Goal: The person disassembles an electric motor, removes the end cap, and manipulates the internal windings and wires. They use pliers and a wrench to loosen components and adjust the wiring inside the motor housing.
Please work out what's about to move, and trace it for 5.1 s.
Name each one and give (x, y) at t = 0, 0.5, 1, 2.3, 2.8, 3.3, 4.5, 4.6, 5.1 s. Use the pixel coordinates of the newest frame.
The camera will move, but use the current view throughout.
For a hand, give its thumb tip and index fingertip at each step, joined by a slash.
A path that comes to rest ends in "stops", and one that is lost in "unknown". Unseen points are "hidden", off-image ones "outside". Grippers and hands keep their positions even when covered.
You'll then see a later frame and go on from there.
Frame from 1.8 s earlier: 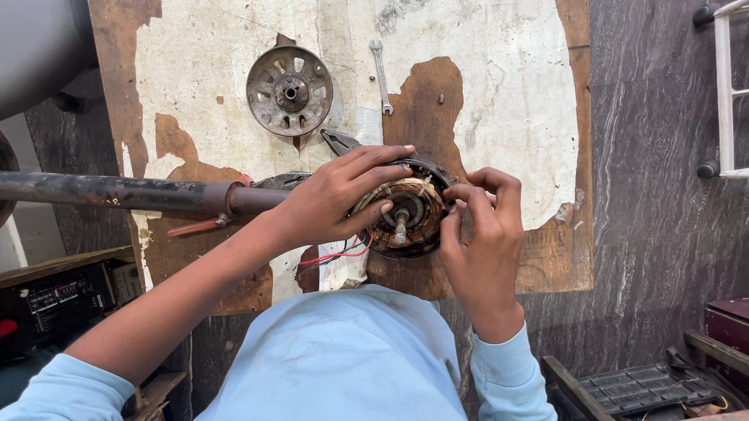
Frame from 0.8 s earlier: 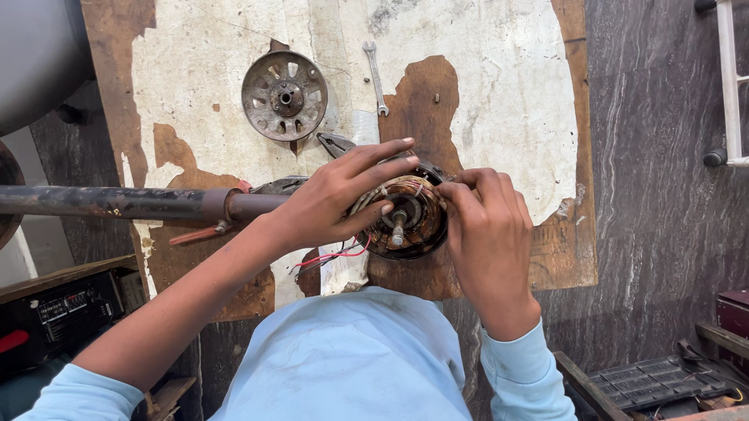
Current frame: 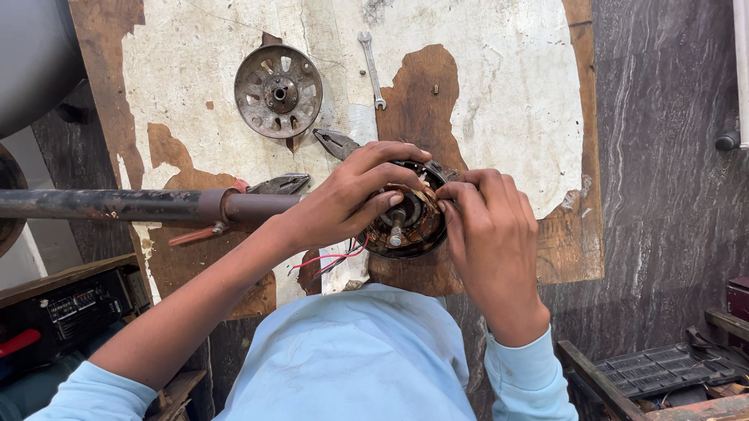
left hand: (400, 200)/(417, 185) (401, 201)/(418, 185) (399, 200)/(419, 185) (400, 205)/(420, 186) (400, 205)/(418, 186) (399, 202)/(419, 183) (401, 194)/(388, 178) (401, 192)/(388, 178) (399, 180)/(381, 169)
right hand: (445, 204)/(447, 192) (451, 202)/(457, 195) (450, 198)/(453, 194) (449, 206)/(458, 188) (450, 212)/(456, 204) (453, 220)/(456, 222) (449, 192)/(450, 188) (446, 192)/(448, 180) (444, 194)/(448, 182)

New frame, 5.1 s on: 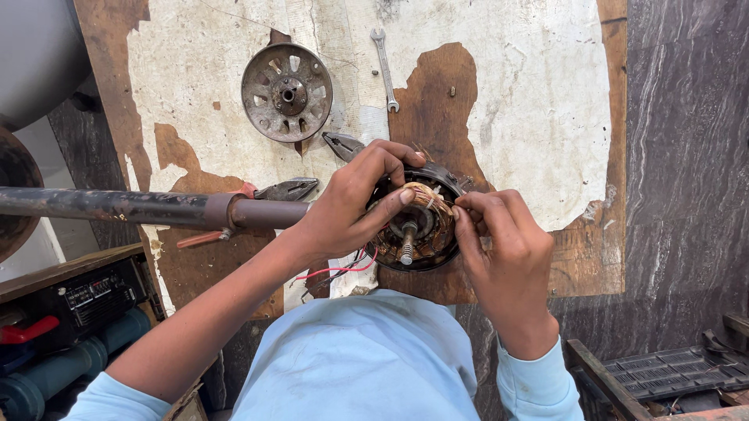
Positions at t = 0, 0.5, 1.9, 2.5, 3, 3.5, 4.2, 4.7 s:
open fan motor on metal stand pole: (413, 219) (413, 219) (407, 223) (409, 230) stops
left hand: (411, 194)/(392, 183) (403, 192)/(407, 159) (359, 160)/(378, 168) (444, 219)/(456, 202) (428, 179)/(436, 169) stops
right hand: (458, 210)/(463, 198) (455, 207)/(464, 204) (467, 227)/(471, 224) (463, 235)/(467, 230) (434, 209)/(447, 189) (442, 203)/(445, 191) (440, 201)/(441, 188) (453, 204)/(448, 195)

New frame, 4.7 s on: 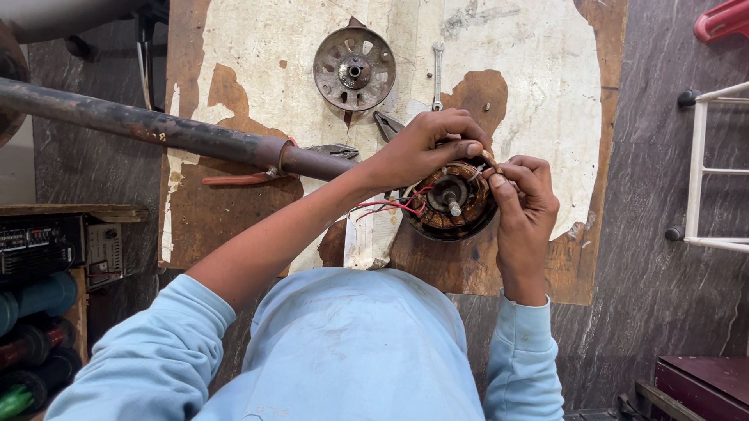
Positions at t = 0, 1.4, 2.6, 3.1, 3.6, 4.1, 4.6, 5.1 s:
open fan motor on metal stand pole: (449, 195) (449, 197) (453, 179) (452, 175) (455, 171) (482, 120) (464, 47) (63, 107)
left hand: (480, 149)/(484, 148) (482, 150)/(487, 149) (383, 193)/(363, 169) (274, 138)/(267, 122) (249, 164)/(241, 140) (252, 158)/(229, 129) (213, 234)/(204, 193) (159, 404)/(138, 404)
right hand: (496, 179)/(491, 172) (501, 170)/(492, 172) (462, 159)/(468, 128) (462, 155)/(467, 126) (463, 148)/(466, 124) (498, 96)/(498, 62) outside outside

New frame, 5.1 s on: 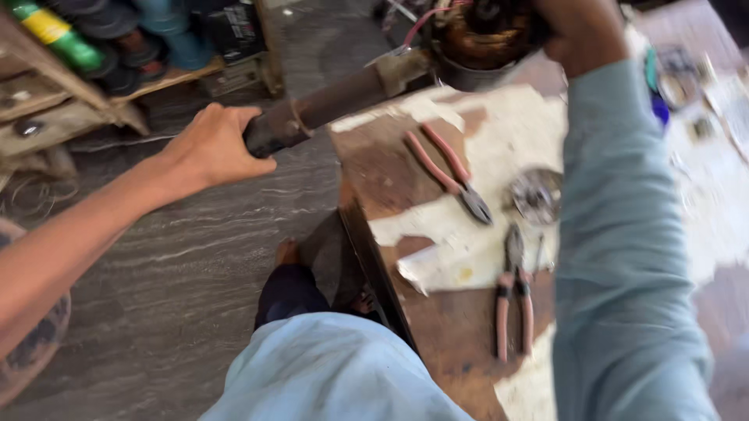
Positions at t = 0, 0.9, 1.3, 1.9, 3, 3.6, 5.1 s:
open fan motor on metal stand pole: (486, 37) outside outside outside outside stops
left hand: (263, 166)/(251, 150) outside outside outside outside outside outside

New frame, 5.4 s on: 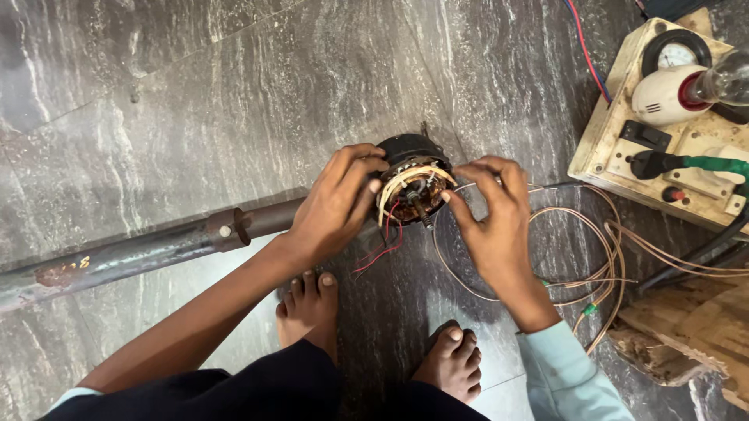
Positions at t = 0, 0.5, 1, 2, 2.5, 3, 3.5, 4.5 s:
left hand: (383, 186)/(384, 164) (386, 199)/(373, 169) (379, 212)/(366, 203) (372, 218)/(362, 204) (368, 223)/(369, 212) (371, 220)/(374, 200) (368, 213)/(370, 200) (383, 205)/(366, 195)
right hand: (448, 192)/(458, 168) (431, 179)/(420, 167) (431, 175)/(424, 164) (442, 186)/(422, 164) (437, 186)/(436, 168) (443, 182)/(438, 169) (451, 178)/(439, 167) (435, 182)/(439, 169)

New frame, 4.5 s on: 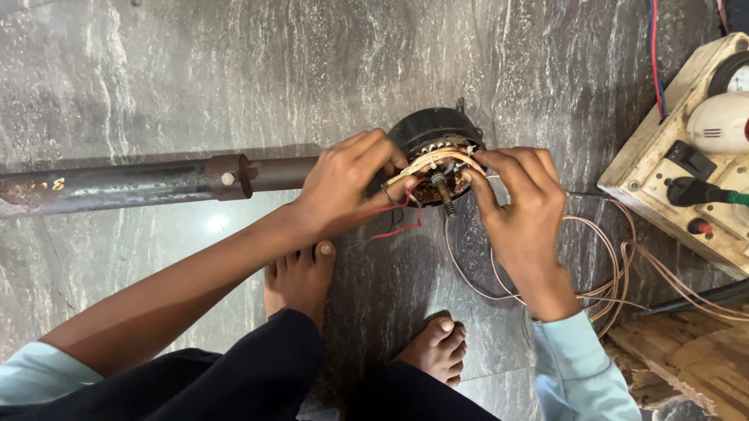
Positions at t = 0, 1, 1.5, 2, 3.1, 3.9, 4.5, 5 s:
open fan motor on metal stand pole: (434, 157) (436, 154) (432, 155) (433, 156) (422, 159) (422, 158) (419, 161) (416, 160)
left hand: (408, 183)/(392, 169) (399, 189)/(393, 171) (391, 183)/(381, 179) (386, 186)/(372, 180) (395, 193)/(382, 182) (391, 203)/(381, 186) (378, 208)/(382, 184) (369, 214)/(371, 191)
right hand: (471, 170)/(480, 156) (461, 171)/(474, 158) (464, 174)/(474, 161) (460, 171)/(466, 162) (453, 169)/(454, 157) (454, 166)/(454, 158) (445, 170)/(454, 158) (449, 173)/(454, 170)

